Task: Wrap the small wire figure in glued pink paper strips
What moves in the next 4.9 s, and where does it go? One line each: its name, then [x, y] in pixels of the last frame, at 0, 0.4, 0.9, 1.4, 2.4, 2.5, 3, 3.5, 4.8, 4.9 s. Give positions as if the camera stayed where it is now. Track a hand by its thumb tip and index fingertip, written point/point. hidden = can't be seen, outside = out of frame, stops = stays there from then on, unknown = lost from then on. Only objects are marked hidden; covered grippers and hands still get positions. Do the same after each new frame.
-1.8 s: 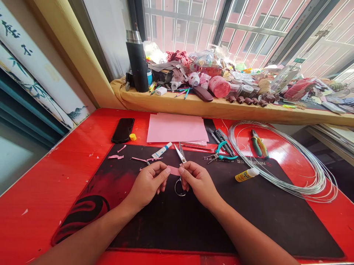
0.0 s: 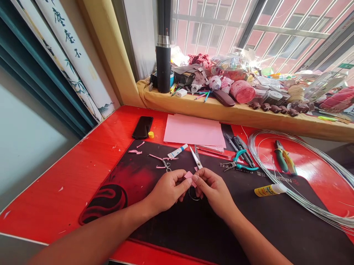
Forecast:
small pink paper strip: [189, 177] [191, 177] [194, 183] [193, 179] [194, 179] [195, 180] [194, 179] [194, 173] [188, 168] [188, 168]
large silver scissors: [199, 165] [199, 165] [199, 165] [199, 165] [199, 165] [199, 165] [199, 165] [199, 165] [211, 185] [213, 188]
left hand: [196, 178]/[190, 186] [194, 175]/[188, 182] [197, 180]/[190, 190] [194, 176]/[187, 185] [196, 182]/[190, 187] [197, 182]/[191, 188] [197, 182]/[190, 187] [196, 174]/[190, 181] [190, 170]/[183, 175] [190, 170]/[184, 175]
right hand: [192, 174]/[196, 183] [191, 175]/[195, 184] [192, 174]/[196, 183] [194, 172]/[196, 181] [197, 171]/[199, 179] [197, 171]/[199, 179] [197, 170]/[199, 179] [198, 169]/[199, 178] [214, 207]/[210, 190] [212, 207]/[211, 190]

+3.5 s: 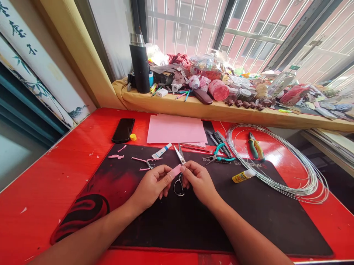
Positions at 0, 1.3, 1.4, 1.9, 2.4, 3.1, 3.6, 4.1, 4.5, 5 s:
small pink paper strip: [176, 170] [170, 167] [170, 167] [168, 165] [169, 167] [170, 169] [169, 169] [183, 190] [180, 176] [185, 186]
large silver scissors: [182, 161] [194, 178] [196, 180] [189, 190] [186, 192] [186, 193] [184, 191] [197, 177] [192, 172] [188, 166]
left hand: [178, 171]/[174, 178] [172, 168]/[167, 174] [172, 168]/[167, 174] [170, 166]/[165, 172] [171, 167]/[165, 173] [174, 169]/[167, 175] [172, 168]/[167, 174] [180, 187]/[179, 191] [178, 175]/[177, 179] [184, 186]/[181, 191]
right hand: [180, 166]/[182, 174] [198, 199]/[193, 184] [195, 199]/[194, 184] [191, 223]/[188, 190] [187, 223]/[185, 192] [188, 221]/[185, 192] [186, 219]/[184, 190] [192, 194]/[195, 174] [192, 192]/[191, 171] [188, 186]/[185, 173]

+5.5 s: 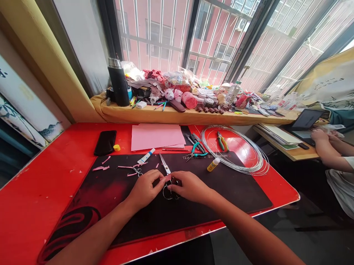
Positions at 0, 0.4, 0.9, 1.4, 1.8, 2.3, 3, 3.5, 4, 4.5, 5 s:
small pink paper strip: [168, 177] [169, 179] [166, 176] [172, 173] [173, 173] [176, 173] [185, 220] [194, 186] hidden hidden hidden
large silver scissors: [168, 172] [174, 157] stops
notched pink paper sheet: [158, 137] [158, 137] [158, 137] [159, 136] [158, 137] [165, 136] [193, 183] [179, 185] [180, 183] [181, 182] [193, 184]
yellow glue stick: [213, 164] [213, 164] [213, 164] [213, 164] [213, 164] [213, 164] [213, 164] [213, 164] [230, 204] [225, 195] [200, 173]
left hand: [166, 177]/[164, 184] [167, 179]/[167, 181] [134, 145]/[140, 138] [137, 150]/[141, 140] [136, 137]/[135, 138] [143, 152]/[145, 150] [177, 206]/[185, 199] [171, 214]/[177, 202] [192, 199]/[196, 190] [189, 197]/[194, 187] [202, 182]/[200, 181]
right hand: [169, 188]/[169, 184] [170, 178]/[171, 183] [169, 175]/[171, 180] [175, 171]/[175, 177] [176, 171]/[176, 178] [181, 173]/[180, 180] [190, 214]/[191, 221] [198, 185]/[198, 191] [217, 191]/[214, 188] [222, 175]/[221, 185] [210, 146]/[207, 158]

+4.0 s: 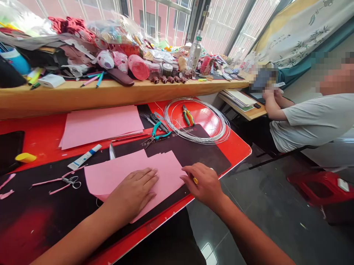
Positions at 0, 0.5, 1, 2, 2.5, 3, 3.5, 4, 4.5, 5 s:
notched pink paper sheet: [138, 177] [139, 176] [147, 178] [151, 167] [153, 171] stops
yellow glue stick: [195, 179] [190, 172] [158, 159] [182, 145] [177, 150] [163, 150] [152, 153] [156, 151] stops
left hand: [154, 189]/[160, 177] [150, 189]/[156, 175] [156, 173]/[157, 170] [159, 179]/[165, 170] [149, 177]/[153, 166] [146, 176]/[148, 165] [146, 174]/[149, 163] stops
right hand: [178, 173]/[177, 170] [181, 156]/[182, 166] [157, 127]/[156, 143] [177, 142]/[172, 148] [169, 148]/[168, 154] [152, 151]/[153, 154] [144, 158]/[148, 159] [148, 156]/[154, 161] [146, 155]/[150, 157] [150, 154]/[155, 156]

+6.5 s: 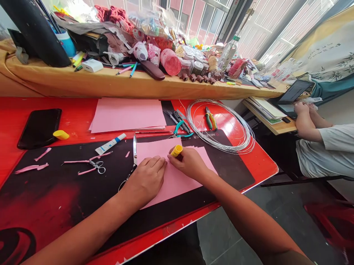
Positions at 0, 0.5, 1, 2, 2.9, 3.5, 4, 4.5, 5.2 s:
small pink paper strip: [170, 158] [170, 159] hidden hidden [169, 160] [174, 163] [166, 162] [160, 160] [154, 168]
yellow glue stick: [176, 152] [183, 151] [176, 150] [179, 147] [200, 154] [199, 155] [199, 156] [197, 156] [191, 156]
left hand: [163, 171]/[167, 163] [162, 171]/[167, 163] [162, 171]/[167, 163] [161, 171]/[167, 162] [162, 167]/[165, 164] [167, 172]/[177, 173] [168, 162]/[174, 164] [157, 159]/[164, 156] [148, 167]/[153, 168]
right hand: [169, 156]/[171, 159] [177, 155]/[178, 158] [170, 156]/[172, 158] [174, 152]/[177, 155] [193, 153]/[190, 156] [193, 154]/[189, 158] [192, 155]/[188, 159] [190, 155]/[187, 159] [183, 156]/[181, 160]

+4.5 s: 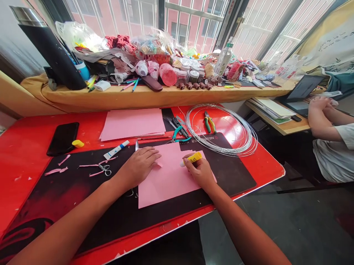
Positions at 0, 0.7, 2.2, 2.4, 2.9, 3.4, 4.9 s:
small pink paper strip: [158, 163] [153, 171] hidden hidden [153, 169] [156, 170] [154, 172]
yellow glue stick: [192, 159] [186, 159] [160, 164] [161, 165] [161, 159] [167, 161] [169, 163]
left hand: [155, 162]/[162, 159] [147, 170]/[152, 171] stops
right hand: [185, 158]/[183, 162] [177, 159]/[177, 163] [153, 168]/[155, 169] [156, 170]/[158, 171] [154, 164]/[155, 165] [161, 167]/[162, 168] [160, 168]/[161, 170]

